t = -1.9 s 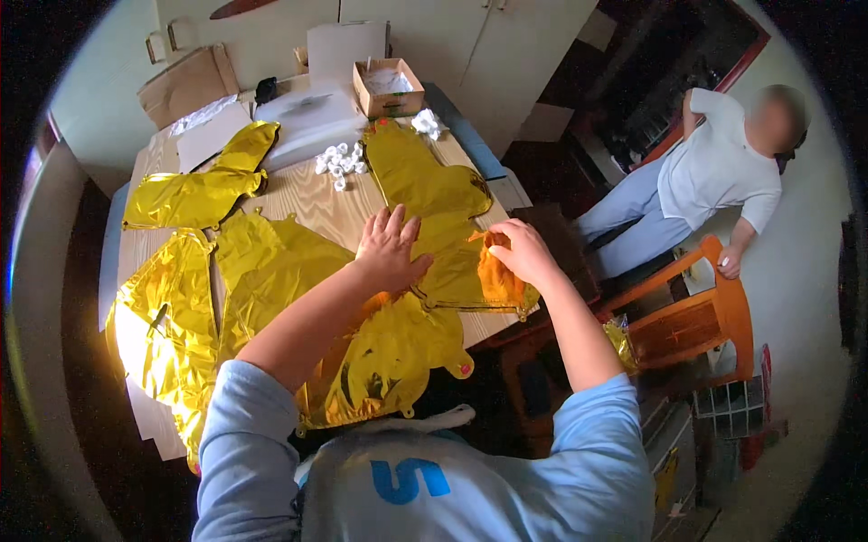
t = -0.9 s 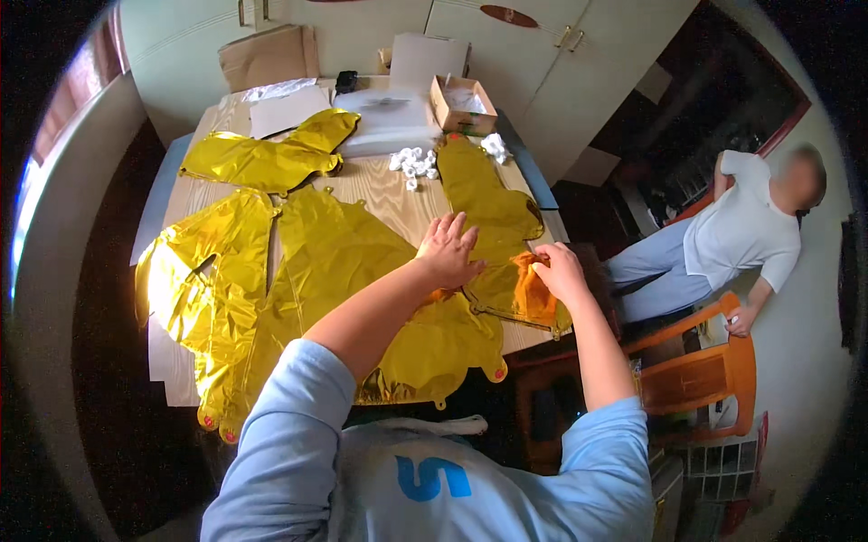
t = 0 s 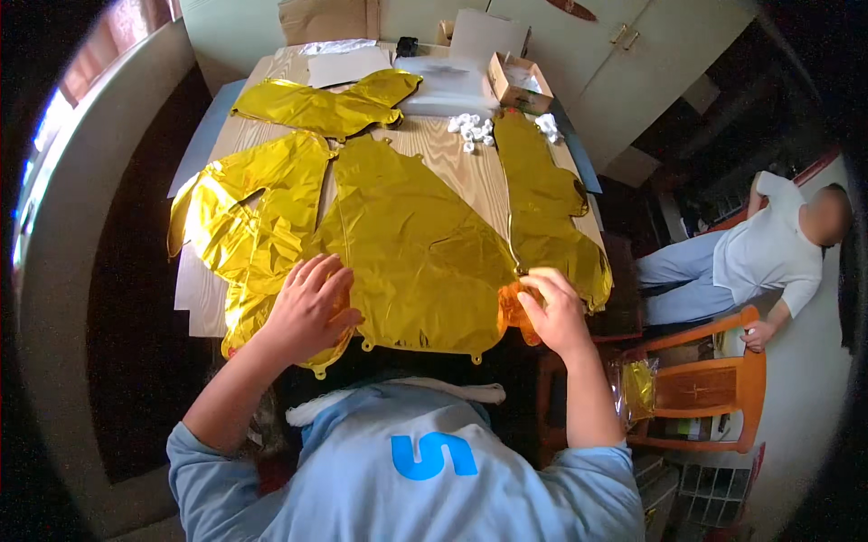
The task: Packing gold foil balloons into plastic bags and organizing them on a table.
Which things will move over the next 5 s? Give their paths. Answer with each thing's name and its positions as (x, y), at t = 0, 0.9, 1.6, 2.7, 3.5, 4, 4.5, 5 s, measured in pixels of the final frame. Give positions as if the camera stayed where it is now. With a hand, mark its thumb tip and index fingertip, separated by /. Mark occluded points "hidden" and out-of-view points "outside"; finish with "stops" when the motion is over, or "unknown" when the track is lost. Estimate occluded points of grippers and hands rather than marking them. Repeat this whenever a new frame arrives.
large bell-shaped gold foil balloon: (404, 255) (412, 261) (414, 259) (426, 251) (435, 252) (440, 244) stops
left hand: (353, 317)/(349, 272) (376, 264)/(374, 224) (374, 266)/(370, 223) (389, 251)/(382, 209) (402, 228)/(397, 189) (416, 220)/(412, 182) (414, 215)/(411, 178) (411, 210)/(405, 174)
right hand: (525, 292)/(530, 278) (477, 318)/(486, 284) (511, 300)/(527, 302) (535, 280)/(551, 280) (512, 282)/(526, 257) (512, 282)/(527, 259) (509, 278)/(524, 254) (509, 274)/(525, 252)

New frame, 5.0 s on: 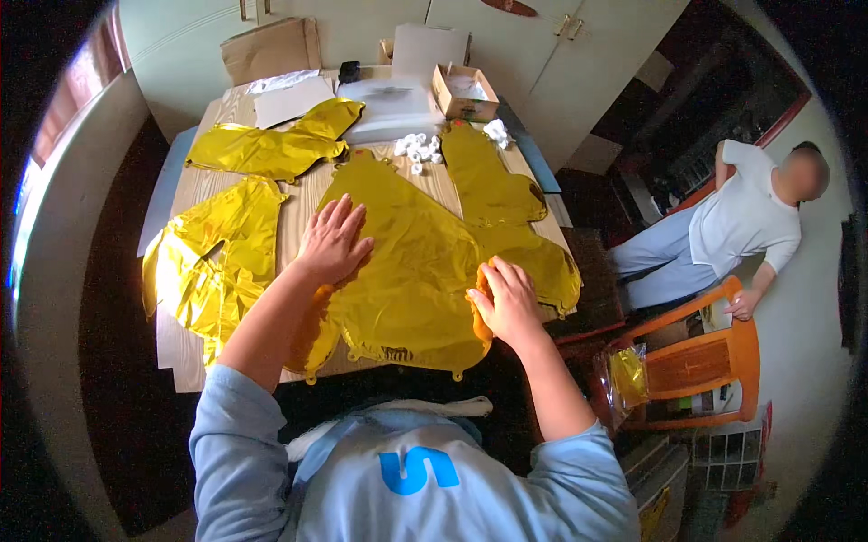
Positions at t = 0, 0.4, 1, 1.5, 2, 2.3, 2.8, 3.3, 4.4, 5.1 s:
left hand: (368, 241)/(358, 205) (364, 242)/(356, 206) (351, 274)/(342, 230) (303, 346)/(304, 301) (266, 392)/(256, 352) (266, 404)/(253, 369) (274, 395)/(260, 360) (263, 396)/(251, 361) (241, 397)/(231, 362) (279, 400)/(272, 371)
right hand: (473, 292)/(487, 266) (480, 285)/(493, 261) (514, 293)/(522, 297) (567, 373)/(569, 378) (548, 409)/(561, 404) (535, 405)/(563, 391) (537, 402)/(565, 391) (541, 415)/(569, 401) (574, 387)/(582, 388) (462, 293)/(462, 277)

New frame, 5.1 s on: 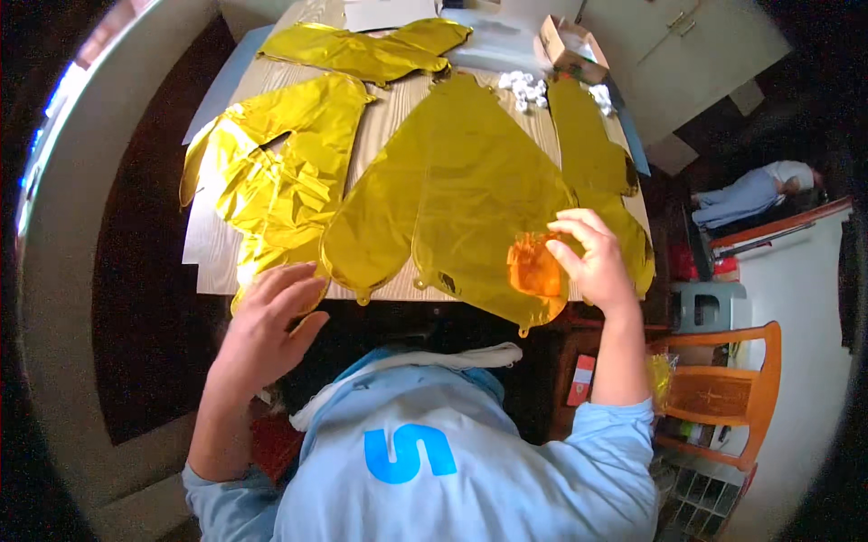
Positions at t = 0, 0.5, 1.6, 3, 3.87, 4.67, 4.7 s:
large bell-shaped gold foil balloon: (454, 203) (458, 205) (449, 204) (463, 200) (463, 200) (473, 199) (472, 197)
left hand: (323, 319)/(322, 284) (373, 317)/(376, 275) (330, 271)/(328, 230) (293, 287)/(294, 257) (410, 256)/(426, 215) stops
right hand: (553, 244)/(557, 227) (486, 220)/(492, 183) (504, 199)/(509, 169) (590, 151)/(588, 145) (569, 224)/(587, 244) (542, 246)/(547, 220) (541, 245)/(546, 219)

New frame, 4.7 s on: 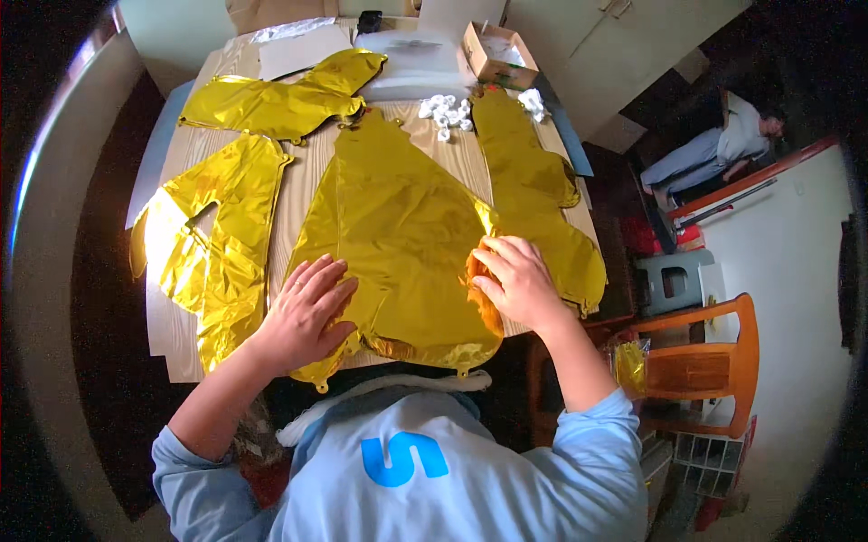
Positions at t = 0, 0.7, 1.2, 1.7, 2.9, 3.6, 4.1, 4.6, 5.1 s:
large bell-shaped gold foil balloon: (396, 251) (378, 256) stops
narrow curved gold foil balloon: (282, 102) (282, 102) (282, 102) (280, 96) (279, 99) (275, 91) (158, 45) (184, 17) (372, 38)
left hand: (345, 325)/(352, 280) (333, 264)/(338, 235) (344, 117)/(351, 111) (341, 100)/(337, 101) (331, 100)/(328, 89) (293, 69)/(289, 72) unknown
right hand: (478, 280)/(479, 253) (438, 239)/(435, 209) (431, 211)/(431, 189) (360, 118)/(362, 103) (359, 116)/(353, 106) (332, 105)/(334, 96) (326, 116)/(330, 103) (283, 25)/outside outside

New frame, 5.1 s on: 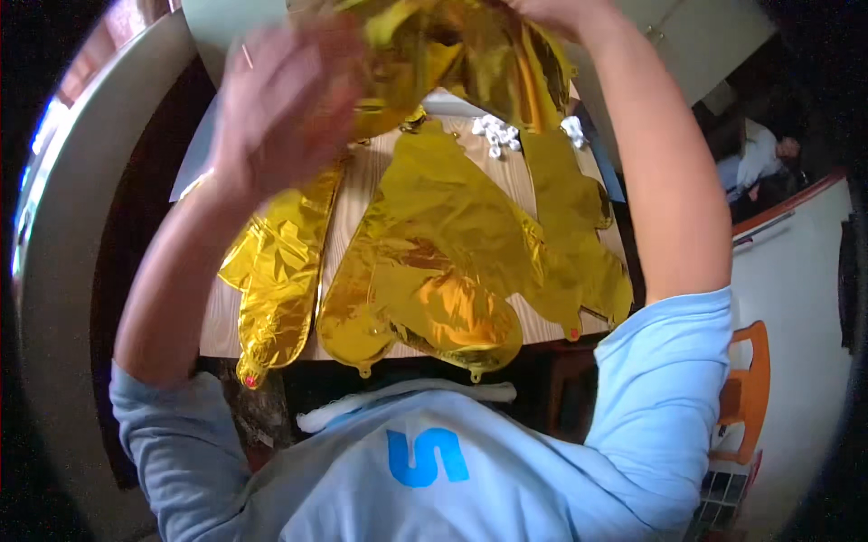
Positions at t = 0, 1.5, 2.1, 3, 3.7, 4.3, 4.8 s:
large bell-shaped gold foil balloon: (427, 251) (427, 251) (427, 251) (427, 251) (452, 274) stops
narrow curved gold foil balloon: (448, 54) (454, 248) (450, 251) (454, 260) (461, 265) (472, 260) (468, 250)
left hand: (340, 87)/(350, 55) (385, 297)/(387, 261) (410, 268)/(416, 239) (404, 263)/(411, 238) (420, 272)/(428, 243) (456, 299)/(468, 278) (456, 303)/(475, 277)
right hand: outside (481, 353)/(480, 341) (482, 356)/(480, 342) (485, 402)/(503, 396) (519, 346)/(512, 342) (522, 340)/(517, 335) (524, 341)/(522, 336)

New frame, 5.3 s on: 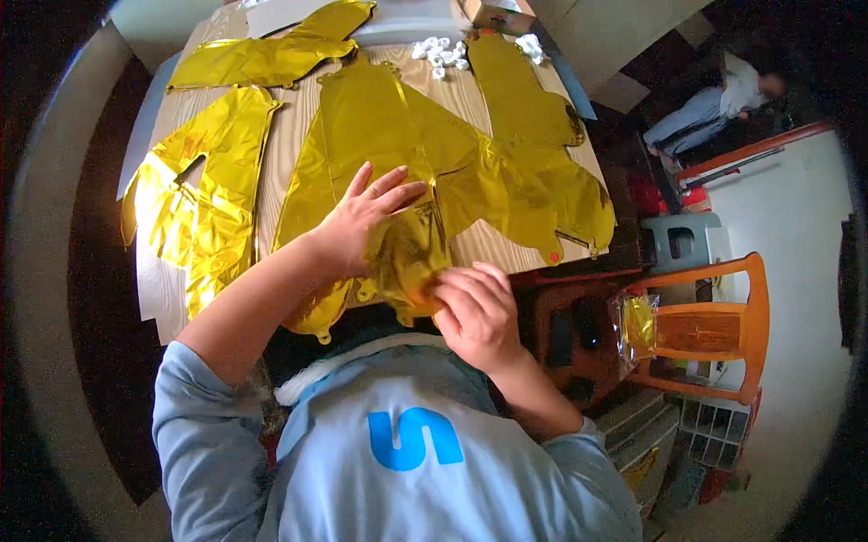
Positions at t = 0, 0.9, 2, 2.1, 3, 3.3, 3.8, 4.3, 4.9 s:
narrow curved gold foil balloon: (400, 169) (396, 164) (392, 168) (392, 167) (390, 154) (398, 177) (410, 187) (408, 188) (405, 201)
left hand: (400, 252)/(421, 200) (394, 251)/(427, 200) (421, 240)/(443, 216) (421, 240)/(443, 216) (417, 216)/(433, 186) (401, 182)/(409, 154) (402, 182)/(408, 154) (399, 184)/(408, 156) (398, 183)/(400, 153)
right hand: (443, 299)/(441, 287) (454, 263)/(438, 231) (462, 290)/(447, 267) (462, 294)/(447, 272) (464, 293)/(446, 272) (464, 295)/(447, 272) (463, 139)/(468, 119) (447, 125)/(453, 118) (427, 161)/(420, 140)

